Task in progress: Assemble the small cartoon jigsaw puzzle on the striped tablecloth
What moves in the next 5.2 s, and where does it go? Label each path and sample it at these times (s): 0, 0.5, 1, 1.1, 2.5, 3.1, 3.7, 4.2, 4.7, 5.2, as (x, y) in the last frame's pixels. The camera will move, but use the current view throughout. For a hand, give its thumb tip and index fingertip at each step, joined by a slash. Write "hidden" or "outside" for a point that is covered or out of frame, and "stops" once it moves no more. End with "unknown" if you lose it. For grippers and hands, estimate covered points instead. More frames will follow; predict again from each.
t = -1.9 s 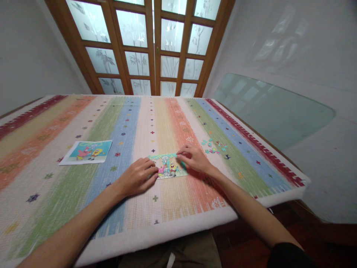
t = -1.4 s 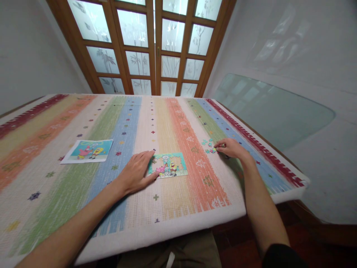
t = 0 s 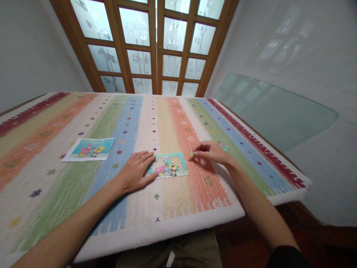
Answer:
yellow jigsaw piece: (191, 155) (177, 163) (175, 162) (175, 162) (174, 163) stops
teal jigsaw piece: hidden hidden hidden hidden hidden (209, 151) (208, 151) (207, 152) (184, 166) (180, 167)
right hand: (193, 154)/(194, 155) (178, 163)/(179, 164) (178, 163)/(177, 164) (178, 163)/(177, 164) (179, 173)/(177, 162) (180, 172)/(175, 159) (206, 147)/(205, 146) (207, 152)/(209, 153) (184, 166)/(184, 166) (180, 168)/(181, 169)

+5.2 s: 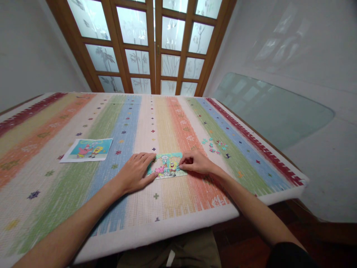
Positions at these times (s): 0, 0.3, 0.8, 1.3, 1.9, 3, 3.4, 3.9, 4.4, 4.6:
teal jigsaw piece: hidden hidden hidden hidden hidden (207, 141) (207, 139) (179, 160) stops
right hand: (180, 167)/(180, 169) (181, 168)/(181, 169) (183, 165)/(180, 165) (185, 171)/(179, 158) (202, 145)/(201, 143) (209, 142)/(209, 142) (206, 140)/(207, 142) (182, 161)/(177, 162) (179, 163)/(178, 164) (179, 163)/(178, 164)

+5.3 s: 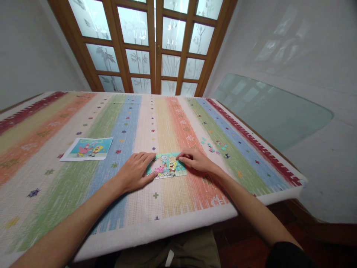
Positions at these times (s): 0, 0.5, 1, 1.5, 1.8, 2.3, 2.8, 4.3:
left hand: (157, 172)/(156, 158) (156, 172)/(157, 158) (157, 173)/(157, 158) (157, 173)/(157, 158) (157, 173)/(157, 158) (157, 172)/(158, 157) (147, 160)/(153, 151) (147, 164)/(153, 153)
right hand: (179, 160)/(177, 162) (179, 165)/(180, 164) (184, 173)/(177, 156) (184, 174)/(176, 158) (184, 174)/(176, 158) (182, 172)/(175, 158) (204, 143)/(200, 144) (211, 146)/(212, 147)

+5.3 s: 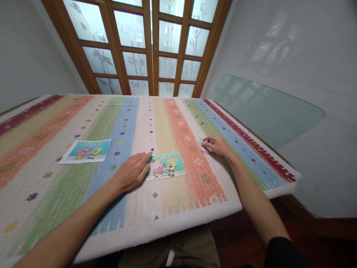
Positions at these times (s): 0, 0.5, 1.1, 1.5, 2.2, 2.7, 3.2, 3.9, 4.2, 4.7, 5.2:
teal jigsaw piece: (202, 144) (200, 143) (172, 149) (166, 155) (167, 154) (168, 154) (168, 157) stops
left hand: (148, 165)/(152, 155) (149, 165)/(153, 155) (150, 164)/(153, 155) (150, 165)/(153, 154) (151, 165)/(153, 155) (150, 165)/(153, 156) (151, 165)/(153, 157) (151, 165)/(153, 158) (151, 165)/(153, 157) (151, 165)/(153, 157) (155, 172)/(155, 156)
right hand: (202, 144)/(203, 144) (199, 143)/(200, 143) (173, 152)/(171, 150) (168, 157)/(166, 157) (169, 155)/(166, 154) (171, 155)/(167, 155) (172, 159)/(168, 160) (170, 158)/(167, 158) (170, 159)/(167, 159) (171, 159)/(169, 160) (202, 133)/(199, 133)

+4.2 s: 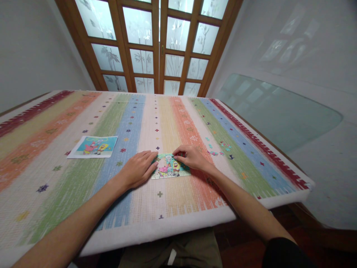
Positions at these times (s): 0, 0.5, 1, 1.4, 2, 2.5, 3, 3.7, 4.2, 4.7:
teal jigsaw piece: hidden hidden hidden (209, 146) (209, 146) (208, 145) (203, 145) (176, 156) stops
left hand: (156, 164)/(158, 156) (156, 164)/(158, 156) (160, 170)/(160, 155) (160, 175)/(162, 156) stops
right hand: (175, 158)/(172, 159) (176, 158)/(174, 160) (209, 133)/(206, 134) (227, 141)/(225, 142) (216, 145)/(216, 145) (209, 146)/(206, 146) (204, 147)/(206, 146) (179, 157)/(175, 159) stops

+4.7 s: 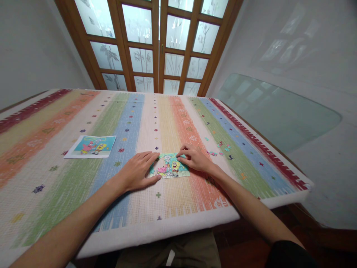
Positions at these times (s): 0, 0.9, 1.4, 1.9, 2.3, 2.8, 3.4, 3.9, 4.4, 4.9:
teal jigsaw piece: hidden hidden (227, 149) (226, 149) (196, 153) (182, 157) stops
right hand: (178, 159)/(176, 160) (216, 138)/(211, 138) unknown

